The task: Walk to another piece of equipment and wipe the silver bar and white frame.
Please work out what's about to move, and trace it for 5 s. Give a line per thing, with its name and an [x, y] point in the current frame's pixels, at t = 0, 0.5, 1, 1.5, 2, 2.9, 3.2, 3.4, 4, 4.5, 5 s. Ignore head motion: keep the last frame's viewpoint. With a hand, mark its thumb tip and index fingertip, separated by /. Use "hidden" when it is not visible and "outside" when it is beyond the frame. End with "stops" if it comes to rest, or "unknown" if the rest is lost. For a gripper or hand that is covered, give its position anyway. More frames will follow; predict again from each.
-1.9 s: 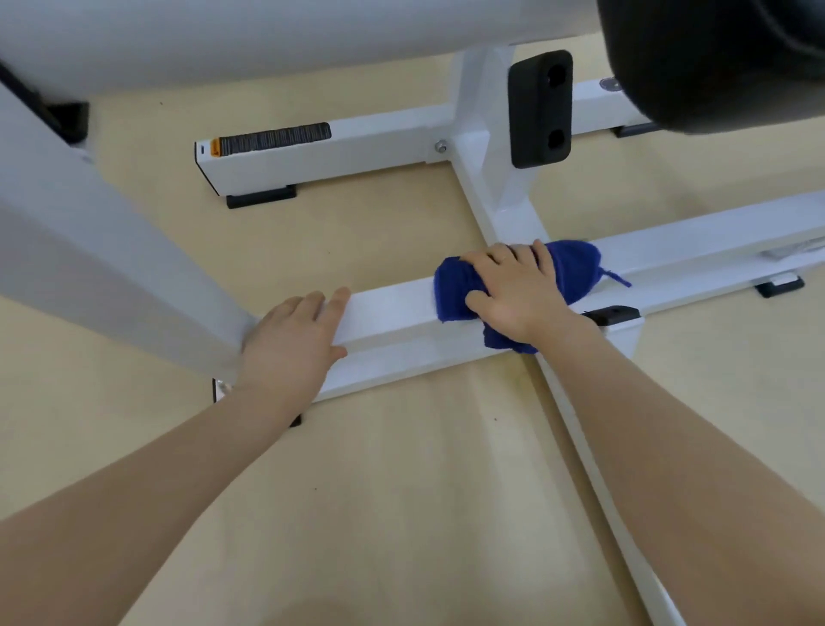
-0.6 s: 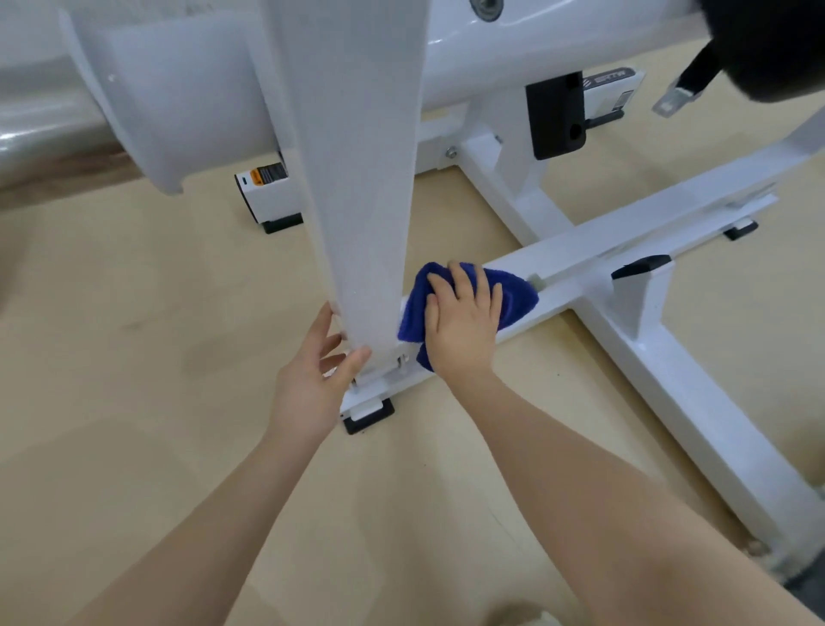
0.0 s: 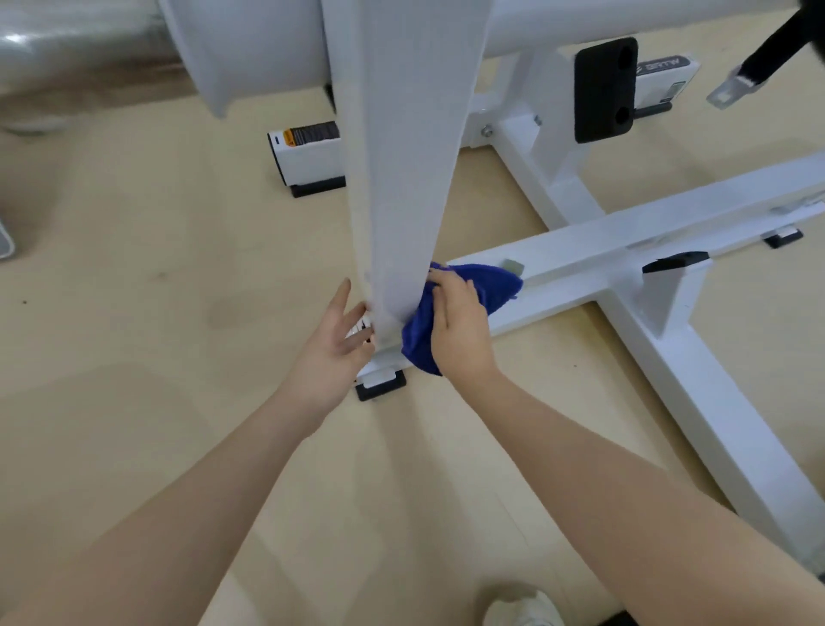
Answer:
blue cleaning cloth: [454, 307] [404, 364] [378, 321] [347, 329] [352, 345] [451, 340] [498, 325] [463, 337] [531, 317] [586, 295] [606, 356]
left hand: [370, 344]/[351, 278] [310, 375]/[335, 310] [260, 422]/[275, 387] [275, 426]/[290, 398] [274, 425]/[293, 395] [394, 329]/[373, 306] [391, 330]/[371, 311] [385, 343]/[362, 323] [546, 298]/[569, 271] [525, 267]/[567, 229] [551, 291]/[567, 256]
right hand: [443, 291]/[417, 280] [433, 329]/[410, 312] [351, 342]/[344, 312] [337, 365]/[331, 332] [337, 379]/[337, 348] [429, 356]/[421, 312] [471, 338]/[475, 294] [459, 350]/[441, 308] [516, 333]/[515, 286] [577, 323]/[580, 268] [638, 382]/[631, 361]

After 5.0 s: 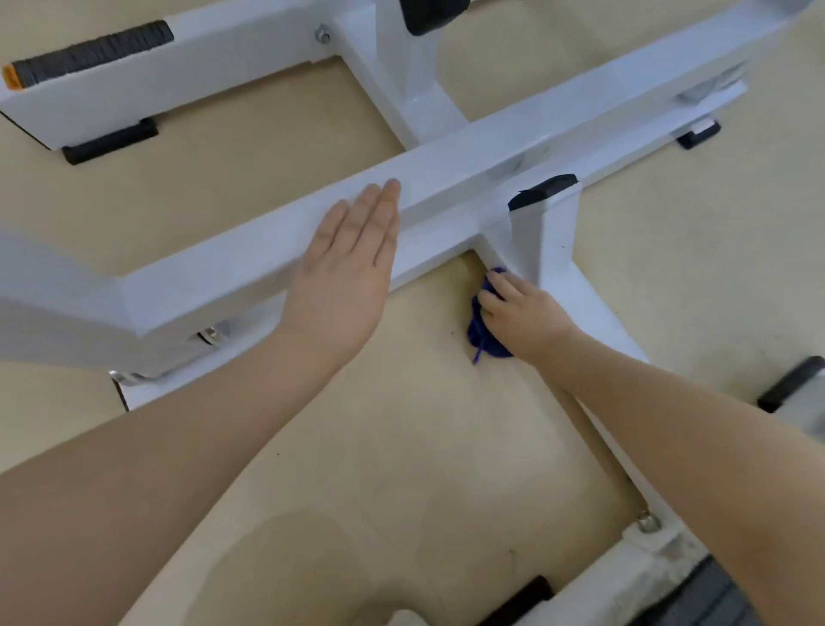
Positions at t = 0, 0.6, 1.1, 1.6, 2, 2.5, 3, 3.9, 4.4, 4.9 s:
blue cleaning cloth: [490, 316] [565, 422] [608, 551] [565, 597] outside [547, 361] [508, 291] [24, 333] hidden hidden
left hand: [364, 263]/[385, 209] [338, 362]/[355, 308] [398, 427]/[413, 358] [427, 490]/[450, 424] [403, 531]/[438, 466] [414, 392]/[443, 326] [311, 379]/[295, 308] outside unknown
right hand: [526, 342]/[518, 318] [571, 428]/[564, 416] [632, 555]/[620, 549] [566, 583]/[530, 585] outside [605, 402]/[602, 403] [534, 343]/[523, 338] [24, 362]/[33, 323] unknown

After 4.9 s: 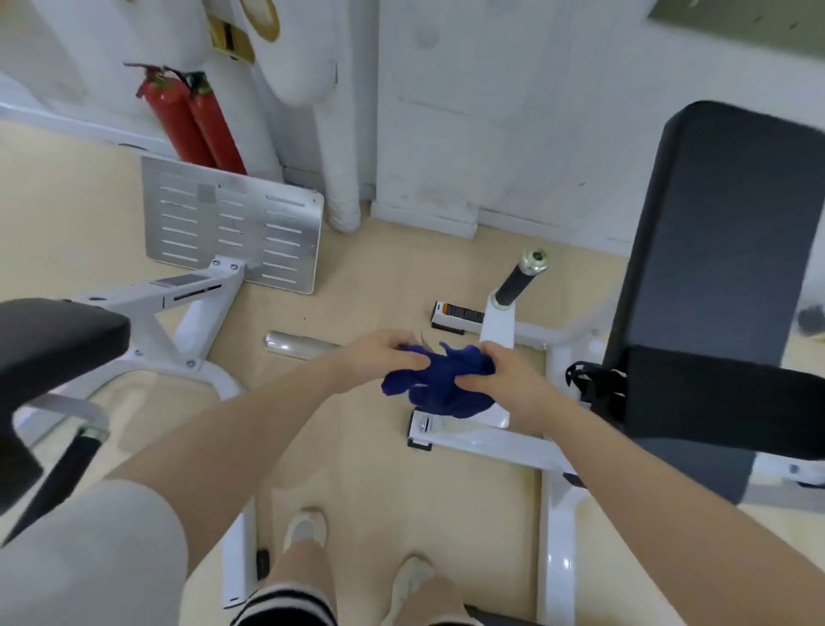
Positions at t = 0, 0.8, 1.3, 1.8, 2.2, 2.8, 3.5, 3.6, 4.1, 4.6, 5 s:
blue cleaning cloth: [441, 379] [457, 156] [499, 170] [553, 139] [576, 138] [535, 246] [510, 316] [510, 316] [543, 330] [528, 325] [504, 320]
left hand: [422, 361]/[418, 364] [441, 130]/[443, 121] [485, 124]/[491, 123] [575, 93]/[581, 97] [599, 121]/[603, 125] [544, 240]/[552, 244] [494, 301]/[501, 307] [489, 308]/[499, 314] [494, 321]/[502, 324] [485, 315]/[496, 318] [472, 289]/[478, 296]
right hand: [458, 380]/[460, 365] [469, 172]/[466, 172] [505, 168]/[506, 176] [552, 151]/[551, 164] [595, 140]/[600, 139] [538, 240]/[555, 251] [500, 308]/[510, 312] [497, 309]/[507, 312] [537, 330]/[548, 326] [516, 321]/[517, 323] [487, 305]/[484, 312]

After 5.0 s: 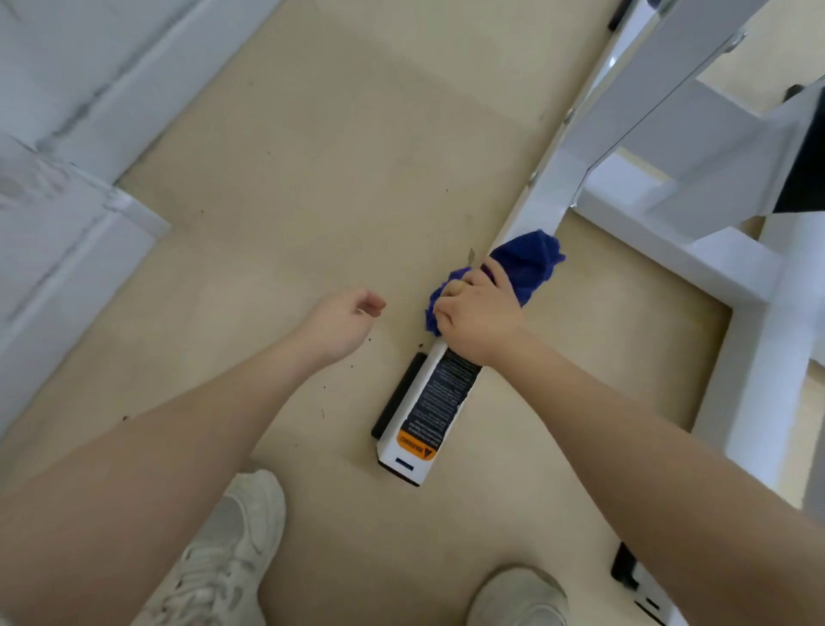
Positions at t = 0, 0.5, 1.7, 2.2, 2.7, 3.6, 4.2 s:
blue cleaning cloth: [500, 275] [454, 347] [518, 297] [550, 174] [653, 52] outside outside
left hand: [360, 316]/[382, 305] [350, 323]/[383, 314] [469, 306]/[468, 295] [485, 298]/[492, 261] [552, 108]/[559, 60] outside outside
right hand: [436, 300]/[440, 312] [394, 404]/[407, 411] [506, 283]/[532, 268] [535, 222]/[529, 186] [679, 151]/[675, 71] unknown

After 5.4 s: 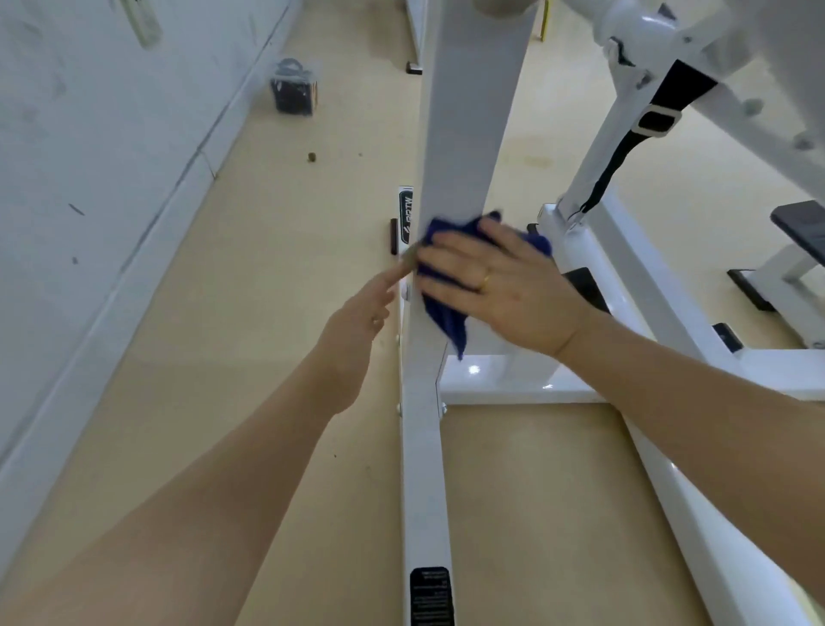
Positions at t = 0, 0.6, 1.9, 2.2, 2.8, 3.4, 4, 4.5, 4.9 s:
blue cleaning cloth: [470, 265] [477, 291] [449, 454] [465, 412] [456, 409] [476, 329] [549, 370] [525, 379] [501, 400]
left hand: [383, 297]/[416, 258] [370, 352]/[403, 295] [417, 463]/[408, 444] [415, 460]/[405, 441] [414, 460]/[405, 439] [432, 331]/[403, 290] [441, 372]/[399, 323] [457, 457]/[418, 390] [453, 462]/[419, 392]
right hand: [459, 269]/[424, 260] [470, 300]/[432, 289] [469, 482]/[432, 413] [476, 398]/[457, 373] [467, 403]/[453, 370] [492, 347]/[487, 328] [556, 402]/[531, 380] [526, 410]/[500, 383] [530, 415]/[510, 404]

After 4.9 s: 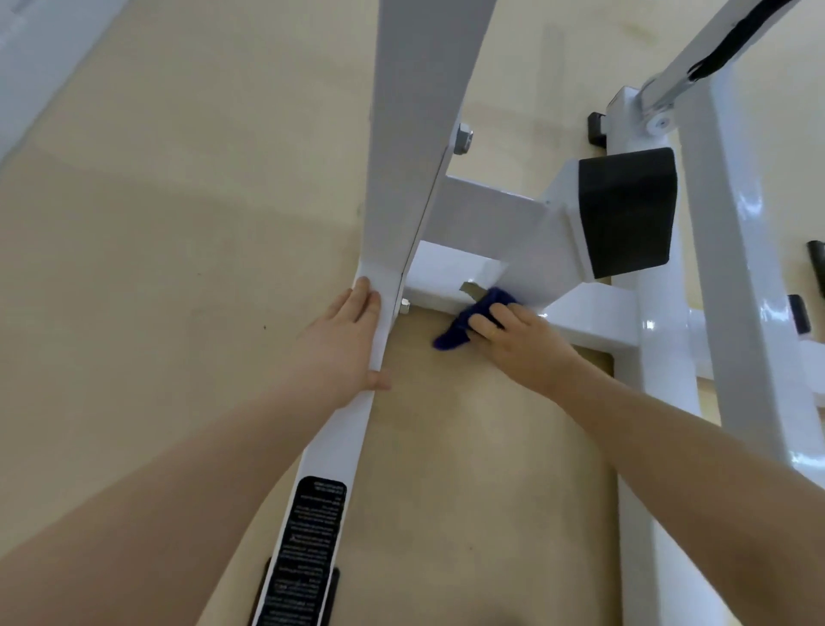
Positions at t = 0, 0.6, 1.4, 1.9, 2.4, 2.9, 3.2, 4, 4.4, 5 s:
blue cleaning cloth: [480, 318] [511, 317] [555, 332] [604, 369] [615, 367] [635, 408] [628, 378] [629, 406] [621, 387] [624, 469]
left hand: [395, 372]/[376, 280] [393, 367]/[376, 280] [415, 356]/[421, 316] [463, 346]/[482, 292] [468, 370]/[485, 309] [469, 355]/[480, 298] [491, 354]/[474, 294] [479, 347]/[480, 344] [489, 359]/[502, 309] [483, 348]/[502, 307]
right hand: [507, 343]/[488, 325] [531, 345]/[509, 335] [561, 361]/[535, 338] [609, 399]/[594, 375] [632, 405]/[618, 369] [607, 413]/[606, 401] [606, 382]/[612, 358] [629, 415]/[617, 379] [614, 418]/[612, 403] [604, 513]/[593, 486]

